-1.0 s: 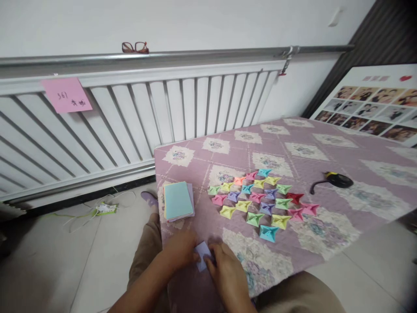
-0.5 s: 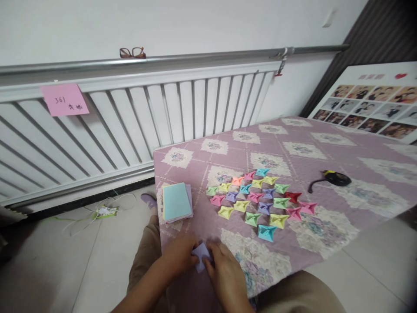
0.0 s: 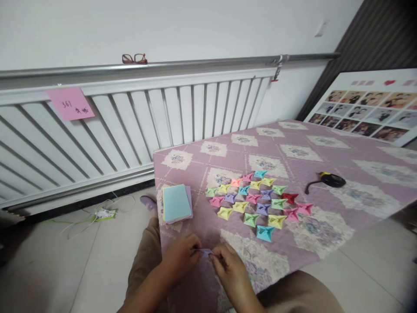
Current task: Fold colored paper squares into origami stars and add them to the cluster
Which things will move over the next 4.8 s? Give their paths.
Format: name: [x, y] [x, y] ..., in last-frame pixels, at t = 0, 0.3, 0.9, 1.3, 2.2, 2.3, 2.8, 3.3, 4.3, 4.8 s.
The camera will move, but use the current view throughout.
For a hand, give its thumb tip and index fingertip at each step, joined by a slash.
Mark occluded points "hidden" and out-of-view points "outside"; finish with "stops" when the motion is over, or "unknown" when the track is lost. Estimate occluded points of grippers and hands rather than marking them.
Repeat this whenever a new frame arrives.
lavender origami paper: [205, 253] [211, 249] [209, 255] [208, 255] [208, 255] [209, 255] [210, 253] [209, 255] [207, 251] [215, 244]
left hand: [195, 251]/[199, 251] [201, 247]/[204, 252] [197, 259]/[200, 262] [199, 255]/[198, 258] [200, 252]/[200, 255] [203, 254]/[204, 256] [204, 267]/[209, 260] [196, 265]/[202, 258] [202, 257]/[204, 255] [210, 245]/[214, 249]
right hand: [214, 252]/[213, 259] [221, 251]/[216, 252] [219, 262]/[217, 264] [217, 254]/[219, 260] [217, 254]/[219, 260] [218, 254]/[219, 259] [219, 277]/[209, 262] [215, 280]/[208, 263] [213, 257]/[212, 257] [219, 246]/[216, 249]

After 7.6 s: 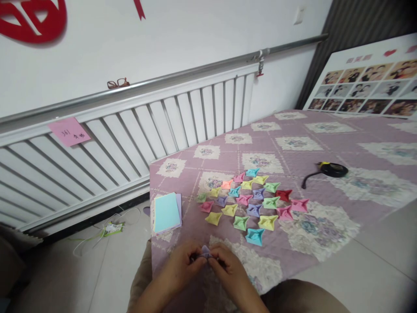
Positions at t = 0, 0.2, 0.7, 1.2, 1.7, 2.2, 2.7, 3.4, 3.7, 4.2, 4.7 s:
lavender origami paper: [206, 253] [207, 250] [206, 254] [210, 254] [212, 255] [213, 257] [214, 257] [209, 257] stops
left hand: [203, 258]/[203, 261] [205, 254]/[205, 257] [205, 259]/[207, 242] [214, 265]/[218, 266] [217, 266]/[222, 272] [217, 266]/[219, 279] [217, 267]/[221, 275] [208, 251]/[206, 250] [206, 253]/[204, 253] [199, 257]/[201, 256] [197, 256]/[201, 253]
right hand: [208, 256]/[208, 264] [209, 255]/[209, 260] [210, 254]/[207, 251] [215, 247]/[216, 256] [216, 246]/[219, 257] [216, 246]/[218, 257] [216, 246]/[217, 257] [210, 250]/[210, 254] [210, 250]/[210, 252] [212, 256]/[206, 252] [213, 256]/[209, 256]

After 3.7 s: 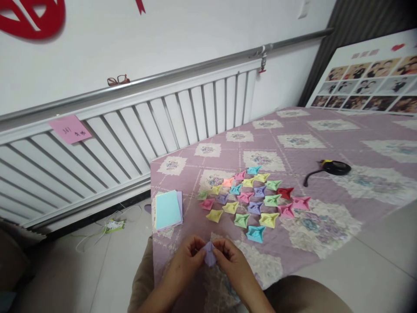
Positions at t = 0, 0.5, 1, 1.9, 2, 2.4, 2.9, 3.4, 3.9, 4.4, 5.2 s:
left hand: [207, 250]/[205, 250] [200, 253]/[202, 253] [198, 252]/[202, 250] [203, 266]/[205, 260] [204, 269]/[208, 257] [198, 266]/[207, 258] [201, 255]/[202, 251] [201, 256]/[204, 253] [200, 255]/[205, 255] [200, 262]/[203, 263] [201, 255]/[199, 259]
right hand: [211, 247]/[211, 249] [213, 253]/[207, 249] [214, 252]/[210, 252] [217, 263]/[209, 259] [217, 264]/[208, 258] [214, 254]/[214, 259] [214, 252]/[212, 243] [215, 252]/[211, 240] [215, 255]/[209, 254] [216, 263]/[210, 263] [215, 257]/[213, 259]

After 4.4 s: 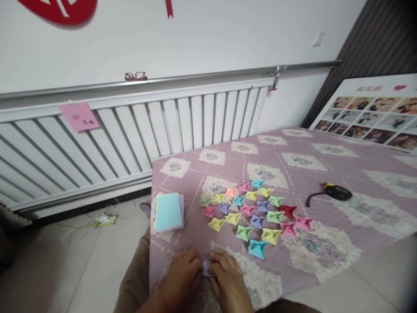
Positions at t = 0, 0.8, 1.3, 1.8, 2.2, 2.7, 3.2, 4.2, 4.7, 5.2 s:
left hand: [198, 271]/[201, 273] [200, 265]/[198, 268] [202, 264]/[197, 266] [203, 268]/[202, 270] [200, 280]/[203, 275] [194, 280]/[202, 269] [191, 261]/[198, 262] [189, 259]/[194, 257] [195, 270]/[200, 267] [196, 268]/[200, 270]
right hand: [215, 274]/[209, 274] [214, 268]/[212, 270] [214, 267]/[213, 272] [214, 266]/[213, 270] [212, 292]/[203, 274] [216, 296]/[206, 277] [217, 274]/[214, 269] [211, 279]/[202, 276] [210, 276]/[205, 267] [211, 274]/[206, 275]

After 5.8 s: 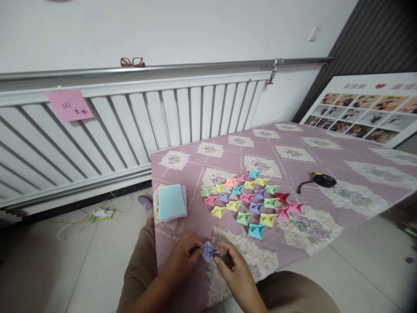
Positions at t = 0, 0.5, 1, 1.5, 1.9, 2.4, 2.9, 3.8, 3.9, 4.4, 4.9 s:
lavender origami paper: [209, 251] [208, 250] [207, 253] [204, 252] [205, 252] [207, 253] [219, 238] [229, 224] stops
left hand: [199, 248]/[203, 251] [191, 251]/[194, 252] [192, 252]/[197, 252] [193, 253]/[198, 254] [197, 255]/[203, 254] [197, 253]/[202, 255] [206, 238]/[208, 241] [215, 232]/[219, 229] [211, 237]/[215, 235] [174, 214]/[176, 208] [173, 215]/[177, 211]
right hand: [218, 255]/[216, 249] [221, 252]/[220, 258] [217, 255]/[213, 247] [214, 251]/[206, 249] [215, 248]/[205, 244] [215, 254]/[207, 249] [241, 247]/[236, 248] [239, 250]/[235, 250] [239, 250]/[234, 248] unknown

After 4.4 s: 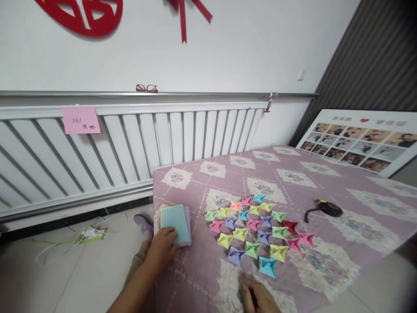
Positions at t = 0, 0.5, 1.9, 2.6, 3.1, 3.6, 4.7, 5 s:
light blue paper square: [175, 224] [174, 226] [174, 223] [175, 225] [172, 220] [199, 286] [209, 294] [208, 293]
left hand: [176, 242]/[178, 233] [175, 243]/[178, 237] [173, 237]/[175, 242] [179, 242]/[177, 237] [172, 231]/[173, 233] outside [190, 305]/[192, 308] [192, 299]/[188, 308]

